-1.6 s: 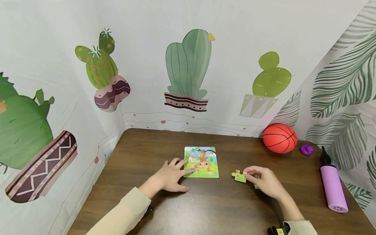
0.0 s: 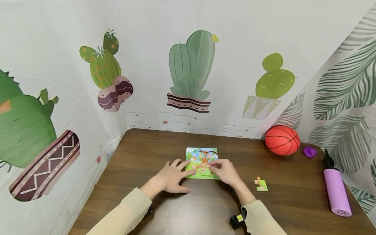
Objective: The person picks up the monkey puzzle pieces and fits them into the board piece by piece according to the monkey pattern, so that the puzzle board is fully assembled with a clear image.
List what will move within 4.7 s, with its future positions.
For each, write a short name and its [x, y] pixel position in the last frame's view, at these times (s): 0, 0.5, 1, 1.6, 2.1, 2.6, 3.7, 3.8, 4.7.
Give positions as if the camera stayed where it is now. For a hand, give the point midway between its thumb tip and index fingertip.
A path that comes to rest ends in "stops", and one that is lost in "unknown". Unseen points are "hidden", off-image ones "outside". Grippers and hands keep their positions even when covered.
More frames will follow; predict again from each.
right hand: [209, 167] [207, 167] [205, 167] [208, 169] [208, 169] [209, 170] [264, 187] stops

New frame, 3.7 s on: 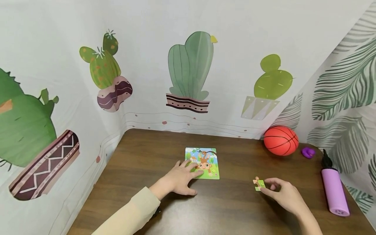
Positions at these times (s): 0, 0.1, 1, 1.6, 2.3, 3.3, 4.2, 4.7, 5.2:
green and orange corner puzzle piece: [259, 185] [260, 185] [258, 186] [257, 186] [257, 186] [245, 178] [218, 169] [215, 169] [214, 169]
right hand: [263, 186] [264, 190] [261, 189] [260, 189] [260, 189] [250, 177] [224, 168] [220, 168] [219, 167]

